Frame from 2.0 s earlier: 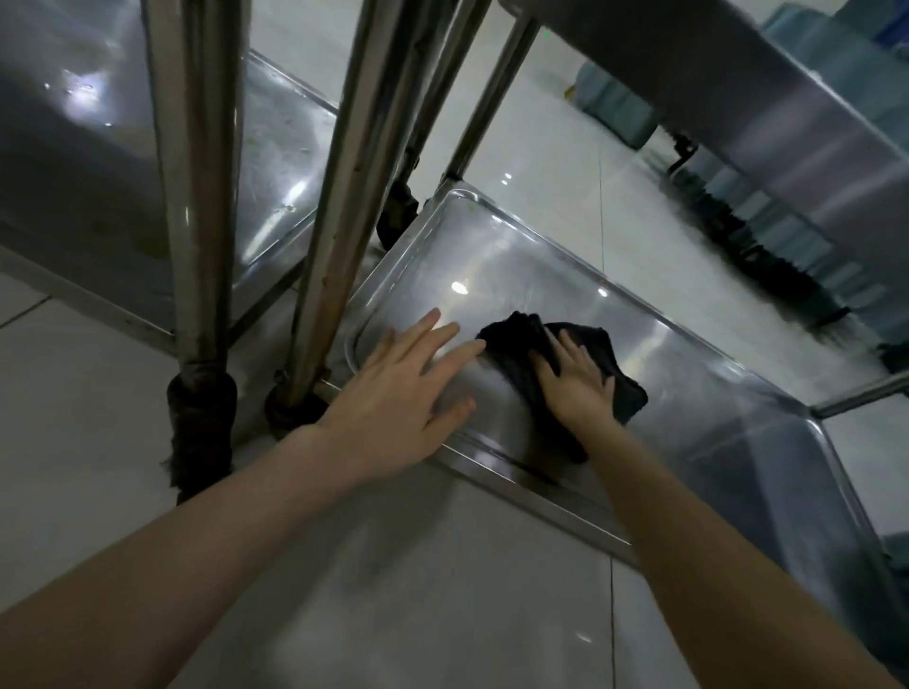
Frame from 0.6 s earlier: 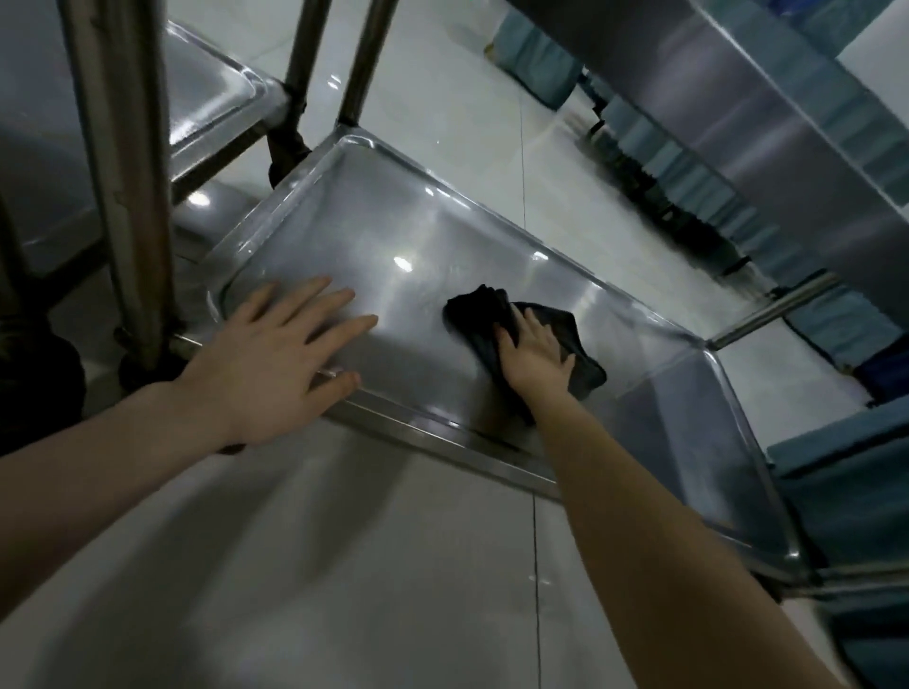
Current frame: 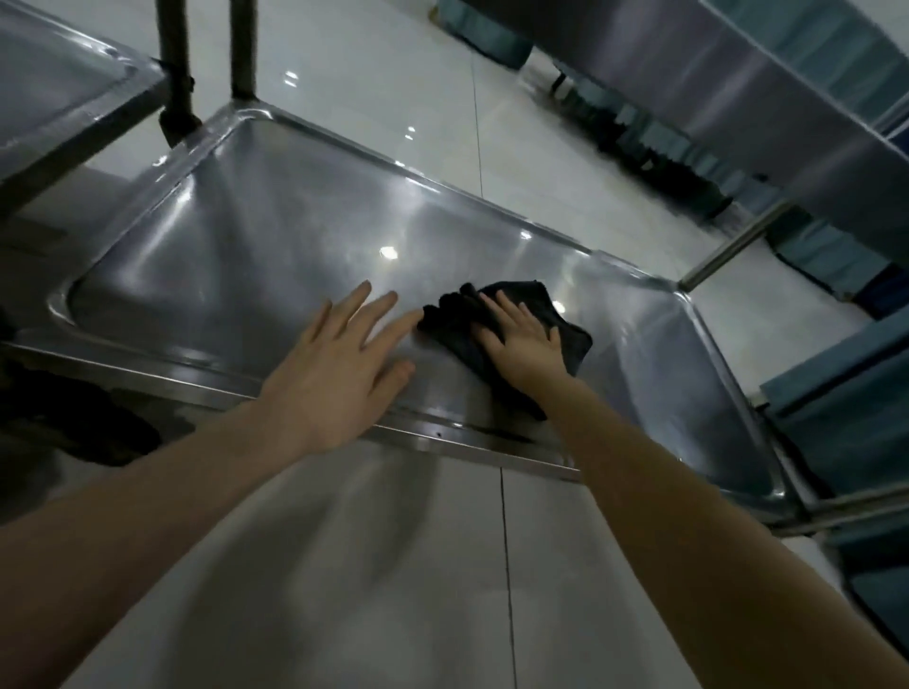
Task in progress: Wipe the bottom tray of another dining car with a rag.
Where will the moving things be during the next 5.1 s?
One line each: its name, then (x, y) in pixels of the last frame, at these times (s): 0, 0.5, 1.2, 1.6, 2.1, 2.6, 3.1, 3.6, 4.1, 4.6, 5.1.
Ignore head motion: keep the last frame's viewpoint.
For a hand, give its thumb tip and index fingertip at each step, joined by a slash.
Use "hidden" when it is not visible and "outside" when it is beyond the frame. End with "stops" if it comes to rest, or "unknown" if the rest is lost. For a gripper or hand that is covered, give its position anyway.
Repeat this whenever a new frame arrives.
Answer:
dark gray rag: (508, 338) (580, 415) (640, 388) (683, 437) (680, 383) (707, 374) (715, 385) (665, 356) (492, 290) (660, 380) (704, 421)
left hand: (407, 365)/(409, 316) (487, 404)/(483, 340) (603, 407)/(593, 363) (611, 417)/(605, 374) (612, 428)/(604, 388) (614, 429)/(593, 399) (615, 421)/(590, 395) (536, 400)/(512, 365) (509, 382)/(489, 347) (506, 378)/(487, 345) (521, 416)/(503, 367)
right hand: (476, 321)/(481, 292) (550, 419)/(535, 376) (609, 382)/(603, 349) (656, 447)/(638, 403) (657, 376)/(652, 351) (688, 366)/(688, 347) (690, 373)/(693, 353) (640, 347)/(639, 325) (468, 296)/(462, 267) (632, 364)/(642, 342) (675, 405)/(679, 381)

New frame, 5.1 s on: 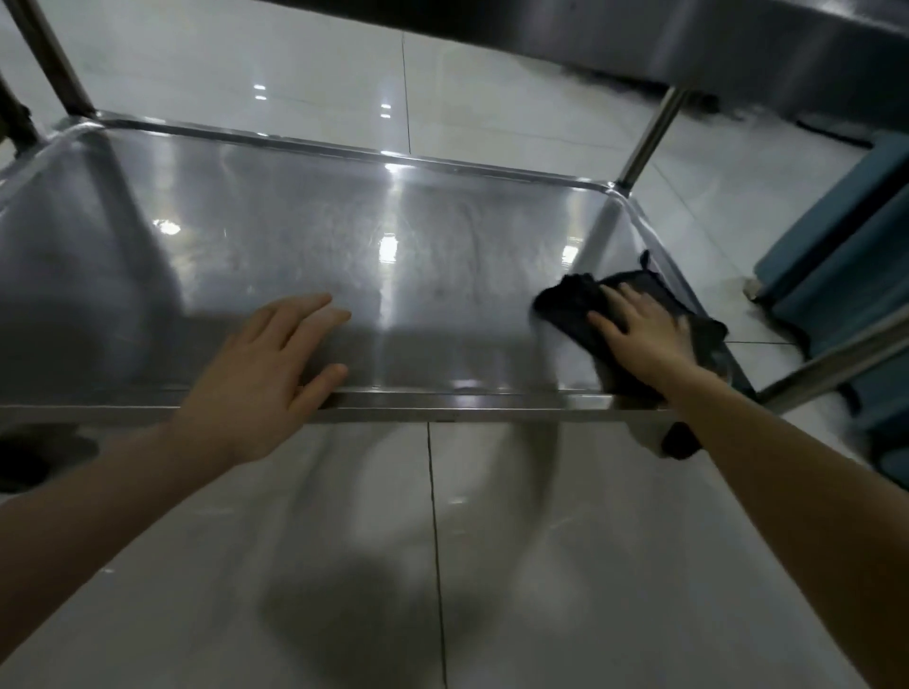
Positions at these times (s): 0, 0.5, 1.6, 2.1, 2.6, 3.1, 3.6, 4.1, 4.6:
dark gray rag: (632, 327) (442, 345) (478, 323) (202, 264) (189, 239) (113, 210) (1, 217) outside (13, 358)
left hand: (342, 365)/(338, 319) (369, 357)/(373, 311) outside outside outside outside outside outside outside
right hand: (592, 316)/(602, 289) (398, 362)/(400, 317) (439, 319)/(448, 285) (161, 286)/(160, 247) (133, 241)/(144, 207) (46, 208)/(63, 178) outside outside outside

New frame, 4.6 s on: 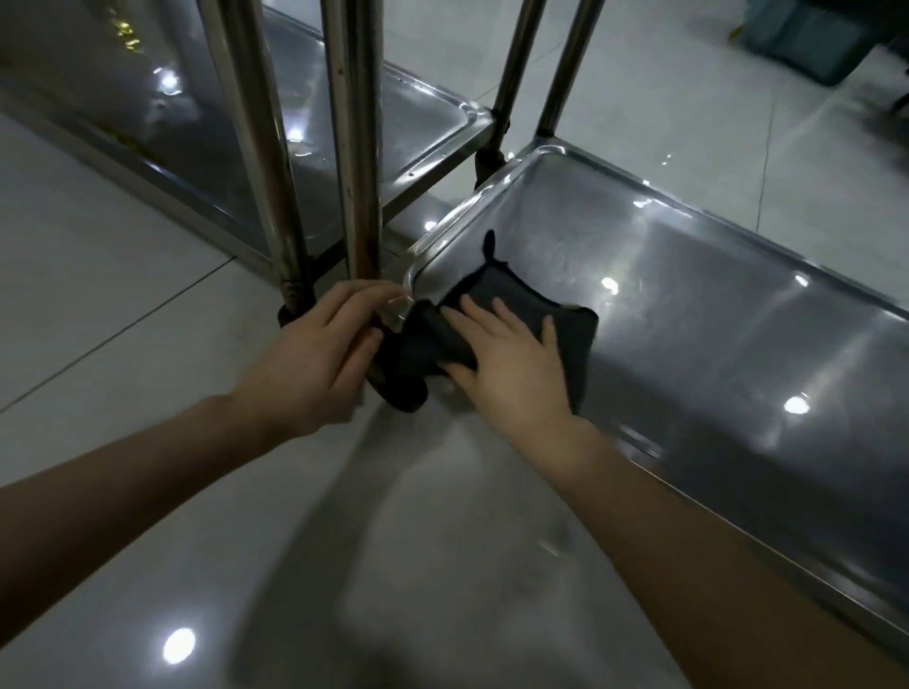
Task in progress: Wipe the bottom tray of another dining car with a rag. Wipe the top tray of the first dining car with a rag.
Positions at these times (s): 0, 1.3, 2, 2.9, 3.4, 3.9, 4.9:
dark gray rag: (500, 338) (898, 583) outside outside outside outside hidden
left hand: (378, 330)/(401, 288) (605, 484)/(590, 437) (803, 616)/(786, 553) outside outside/(851, 583) outside/(778, 479) unknown
right hand: (441, 355)/(446, 300) (815, 613)/(827, 527) outside outside outside outside/(899, 577) unknown

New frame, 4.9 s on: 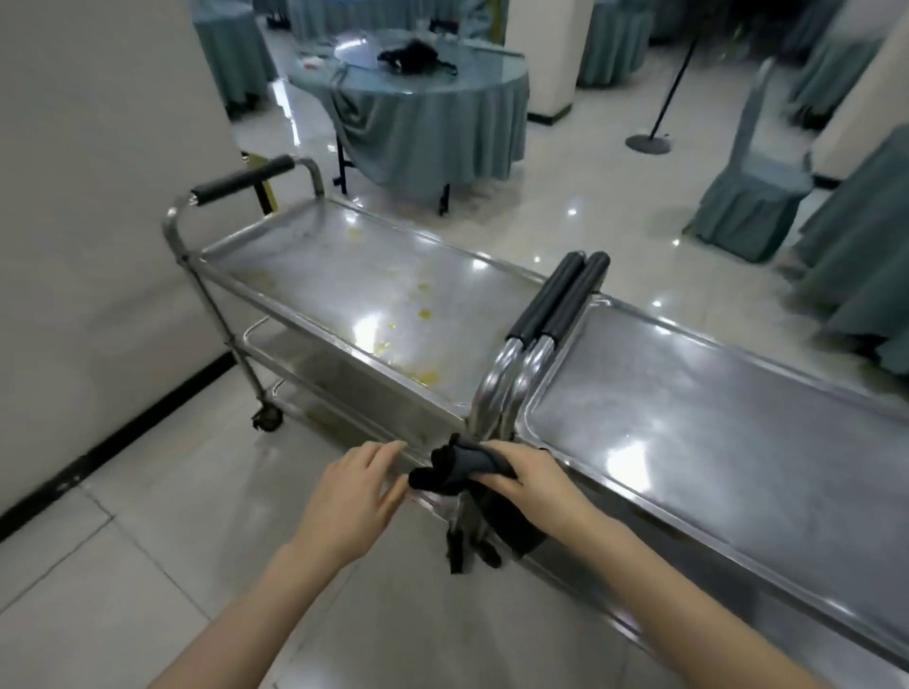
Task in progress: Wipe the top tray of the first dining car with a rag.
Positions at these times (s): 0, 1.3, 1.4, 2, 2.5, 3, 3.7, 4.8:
dark gray rag: (480, 486) (284, 228) (271, 224) (240, 264) (275, 227) (288, 221) (285, 234) (295, 256)
left hand: (407, 476)/(404, 443) (207, 221)/(213, 213) (197, 222)/(206, 215) (210, 207)/(220, 195) (206, 203)/(218, 194) (207, 200)/(220, 194) (232, 222)/(247, 215) (259, 242)/(275, 237)
right hand: (471, 472)/(467, 463) (277, 222)/(274, 218) (265, 217)/(267, 216) (214, 280)/(226, 258) (247, 232)/(265, 221) (263, 225)/(278, 213) (263, 236)/(284, 229) (274, 265)/(292, 250)

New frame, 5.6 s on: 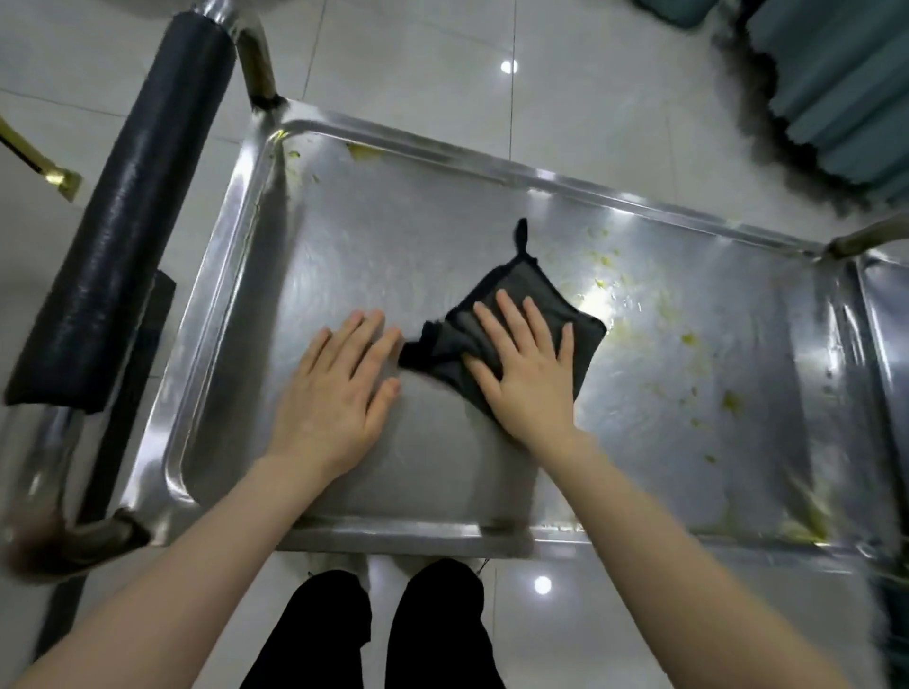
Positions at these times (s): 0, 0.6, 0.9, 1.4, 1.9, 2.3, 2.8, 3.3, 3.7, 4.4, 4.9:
dark gray rag: (511, 341) (560, 415) (574, 255) (598, 346) (644, 402) (643, 252) (688, 339) (721, 440) (738, 280) (785, 301) (804, 322)
left hand: (392, 377)/(388, 331) (477, 352)/(468, 319) (472, 357)/(464, 318) (496, 352)/(466, 330) (540, 334)/(512, 311) (558, 339)/(539, 310) (570, 349)/(553, 316) (612, 352)/(585, 322) (648, 380)/(633, 343) (706, 382)/(690, 345) (713, 381)/(694, 346)
right hand: (469, 356)/(480, 306) (519, 447)/(526, 390) (533, 249)/(548, 219) (558, 365)/(565, 317) (606, 426)/(611, 374) (605, 255)/(613, 225) (648, 348)/(655, 308) (681, 464)/(688, 415) (706, 281)/(713, 254) (755, 301)/(760, 271) (776, 310)/(788, 282)

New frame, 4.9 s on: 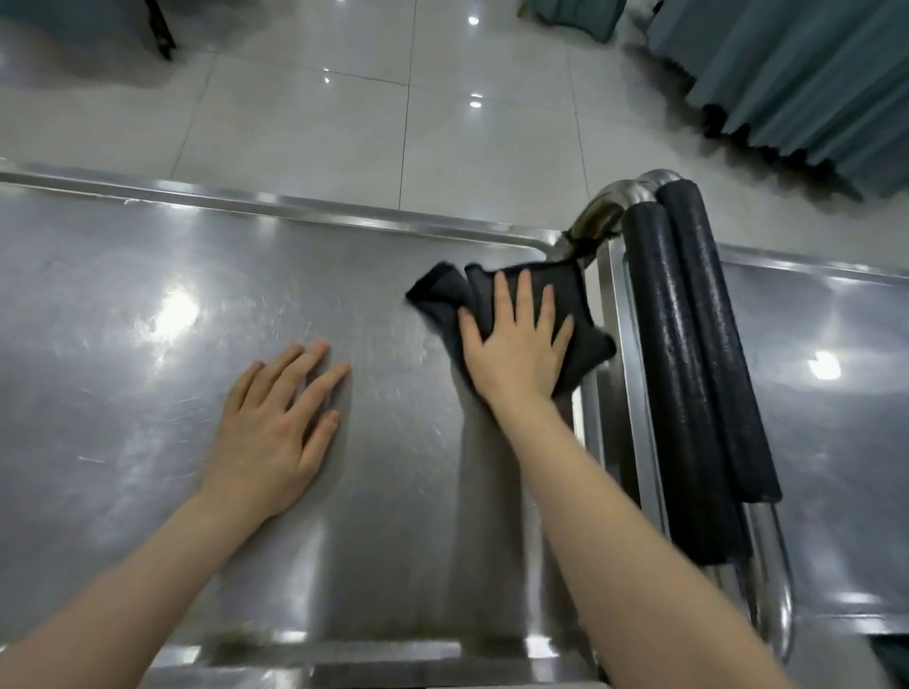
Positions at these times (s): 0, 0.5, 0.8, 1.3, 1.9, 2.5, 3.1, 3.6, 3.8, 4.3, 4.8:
dark gray rag: (518, 324) (515, 529) (523, 389) (500, 616) (439, 651) (302, 626) (161, 608) (243, 607) outside (138, 600) outside
left hand: (332, 412)/(337, 368) (333, 412)/(336, 369) (264, 490)/(291, 431) (225, 626)/(259, 534) outside/(222, 630) outside outside outside outside outside outside
right hand: (466, 313)/(501, 277) (454, 542)/(486, 477) (470, 372)/(507, 334) (444, 620)/(477, 541) (381, 681)/(412, 608) outside/(253, 624) outside/(87, 594) outside/(165, 615) outside outside/(52, 613) outside

